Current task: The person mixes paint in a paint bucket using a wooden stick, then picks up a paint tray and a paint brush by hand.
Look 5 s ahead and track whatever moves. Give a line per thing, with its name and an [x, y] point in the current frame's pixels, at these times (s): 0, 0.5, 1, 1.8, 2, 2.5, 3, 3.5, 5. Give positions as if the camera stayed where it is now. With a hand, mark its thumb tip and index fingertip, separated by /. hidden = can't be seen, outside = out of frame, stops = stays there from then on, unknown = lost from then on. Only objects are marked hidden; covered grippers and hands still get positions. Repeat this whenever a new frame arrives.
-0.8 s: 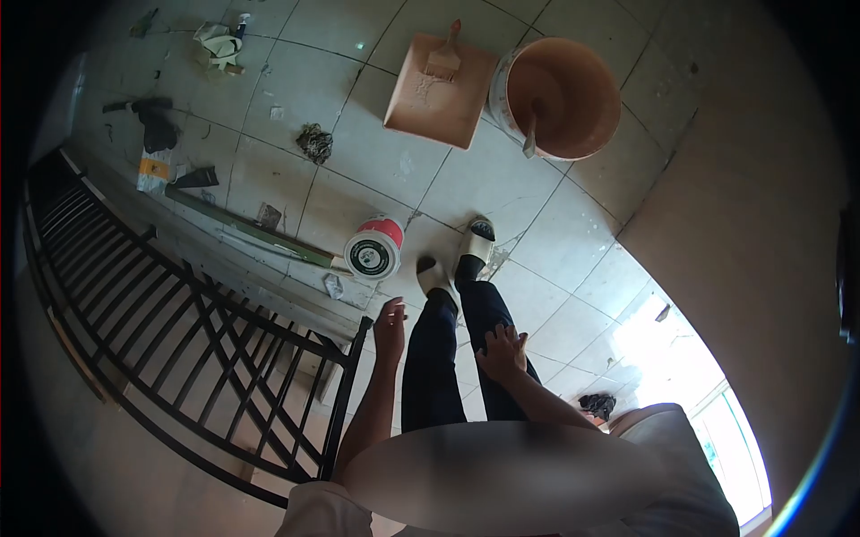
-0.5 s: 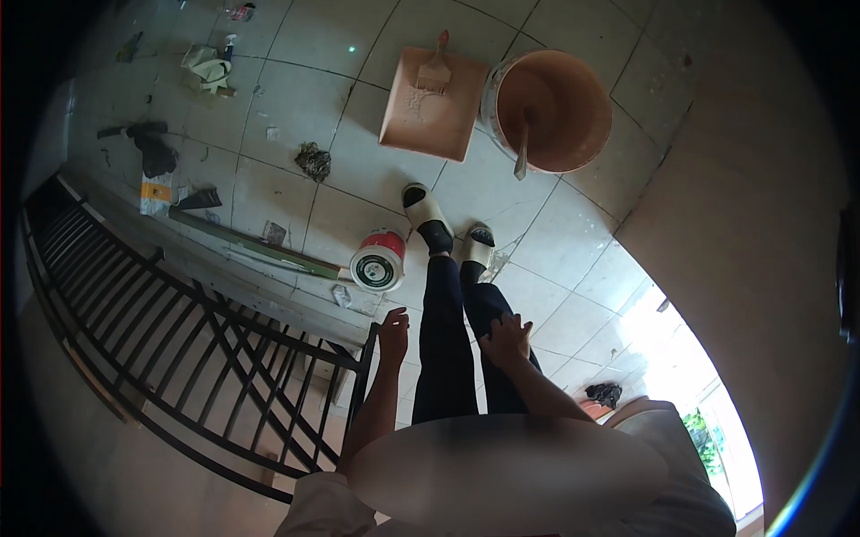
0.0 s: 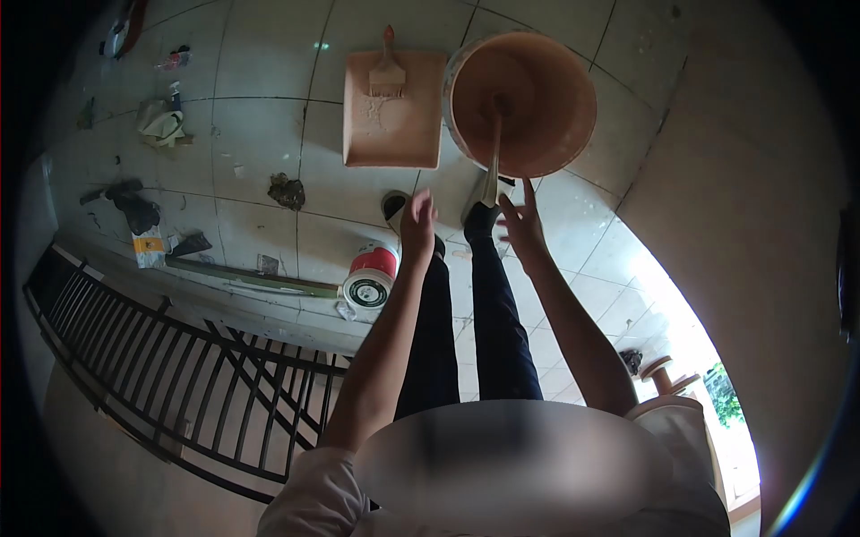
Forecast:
wooden stirring stick: [494, 154] [498, 129] [497, 135] [505, 133] [527, 130] [526, 115] [507, 117] [512, 157] [512, 157]
left hand: [426, 197]/[429, 192] [458, 84]/[446, 71] [457, 85]/[446, 70] [458, 85]/[447, 71] [461, 86]/[446, 71] [459, 86]/[447, 72] [460, 86]/[448, 73] [390, 145]/[376, 142] [357, 155]/[366, 146]
right hand: [498, 206]/[522, 184] [490, 158]/[483, 154] [516, 171]/[508, 152] [523, 161]/[516, 144] [544, 160]/[538, 148] [535, 147]/[532, 133] [521, 148]/[519, 152] [546, 181]/[550, 159] [562, 176]/[566, 167]

